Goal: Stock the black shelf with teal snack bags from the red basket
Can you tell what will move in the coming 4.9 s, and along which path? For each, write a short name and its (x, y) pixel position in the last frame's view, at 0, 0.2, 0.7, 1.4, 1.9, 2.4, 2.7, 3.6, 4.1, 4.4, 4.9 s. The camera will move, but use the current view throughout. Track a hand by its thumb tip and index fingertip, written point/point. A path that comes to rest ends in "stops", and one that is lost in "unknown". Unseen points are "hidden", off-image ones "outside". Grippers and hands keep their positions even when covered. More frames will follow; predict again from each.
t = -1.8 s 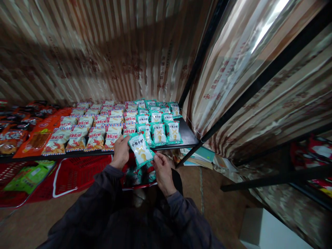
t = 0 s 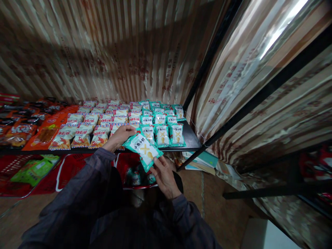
teal snack bag: (144, 149) (144, 150) (151, 142) (146, 144) (143, 146) (143, 149) (144, 150) (145, 153) (142, 155) stops
left hand: (139, 133)/(136, 133) (139, 133)/(136, 133) (137, 131)/(137, 131) (135, 127)/(138, 128) (132, 131)/(133, 131) (133, 132)/(134, 131) (137, 133)/(137, 133) (141, 134)/(139, 138) (143, 137)/(140, 139) (144, 138)/(142, 140) (143, 134)/(143, 136)
right hand: (155, 158)/(155, 153) (155, 158)/(153, 154) (160, 151)/(161, 146) (157, 161)/(149, 154) (159, 155)/(159, 151) (154, 158)/(156, 160) (155, 161)/(157, 164) (159, 161)/(162, 156) (153, 169)/(144, 156) (152, 168)/(142, 155) (152, 170)/(147, 154)

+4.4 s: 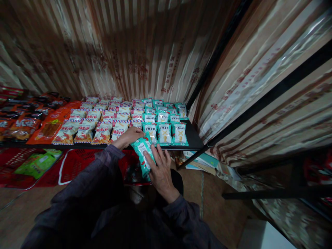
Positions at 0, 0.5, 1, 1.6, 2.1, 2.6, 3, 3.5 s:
teal snack bag: (144, 154) (146, 154) (159, 146) (162, 146) (163, 145) (180, 138) (193, 124) (196, 115)
left hand: (146, 136)/(144, 138) (145, 132)/(146, 134) (146, 135)/(148, 131) (156, 142)/(155, 139) (163, 145)/(159, 136) (183, 138)/(175, 133) (193, 125)/(190, 121) (195, 117)/(192, 114)
right hand: (154, 166)/(144, 153) (154, 168)/(149, 152) (157, 156)/(163, 144) (166, 152)/(164, 147) (172, 151)/(171, 147) (189, 145)/(189, 142) (202, 131)/(202, 128) unknown

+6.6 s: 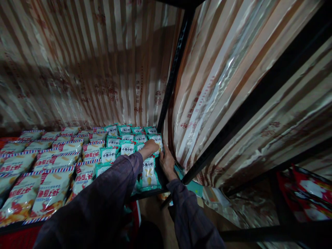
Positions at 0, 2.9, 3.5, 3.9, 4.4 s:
left hand: (157, 149)/(155, 146) (76, 239)/(81, 237) outside outside outside

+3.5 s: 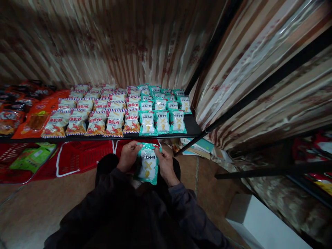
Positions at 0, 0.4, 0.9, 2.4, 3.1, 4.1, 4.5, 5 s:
teal snack bag: (148, 163) (149, 158) (152, 156) (155, 131) (157, 129) (149, 137) (156, 147) (157, 150)
left hand: (144, 144)/(142, 147) (147, 144)/(146, 149) (147, 145)/(145, 151) (150, 136)/(149, 139) (150, 133)/(141, 121) (141, 128)/(150, 126) (151, 134)/(160, 133) (152, 132)/(152, 135)
right hand: (155, 148)/(153, 150) (159, 143)/(155, 146) (161, 139)/(157, 141) (161, 144)/(161, 142) (163, 145)/(163, 142) (160, 154)/(158, 143) (167, 135)/(163, 133) (167, 136)/(165, 140)

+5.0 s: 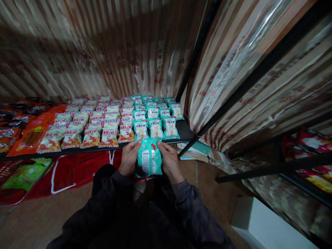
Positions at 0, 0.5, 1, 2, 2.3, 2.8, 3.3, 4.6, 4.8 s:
teal snack bag: (149, 158) (152, 152) (146, 140) (154, 138) (154, 140) (152, 137) (156, 138) (157, 143) (154, 144)
left hand: (143, 141)/(144, 143) (148, 150)/(152, 147) (141, 139)/(143, 139) (150, 148)/(148, 139) (152, 150)/(149, 141) (151, 150)/(148, 140) (154, 158)/(156, 145) (151, 146)/(149, 144) (150, 141)/(149, 143)
right hand: (158, 143)/(156, 147) (162, 137)/(161, 141) (162, 141)/(156, 141) (166, 146)/(162, 143) (165, 144)/(163, 144) (156, 151)/(155, 138) (157, 155)/(160, 139) (165, 147)/(160, 144) (164, 148)/(159, 144)

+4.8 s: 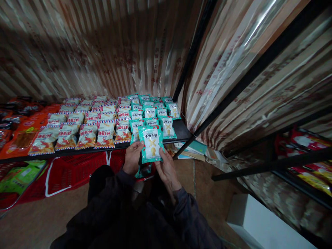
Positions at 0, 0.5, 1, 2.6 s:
teal snack bag: (151, 144) (156, 140) (171, 138) (183, 112)
left hand: (146, 141)/(145, 143) (149, 136)/(147, 140) (167, 136)/(162, 137) (186, 117)/(177, 111)
right hand: (160, 148)/(156, 144) (165, 152)/(163, 143) (181, 146)/(178, 140) (185, 120)/(191, 112)

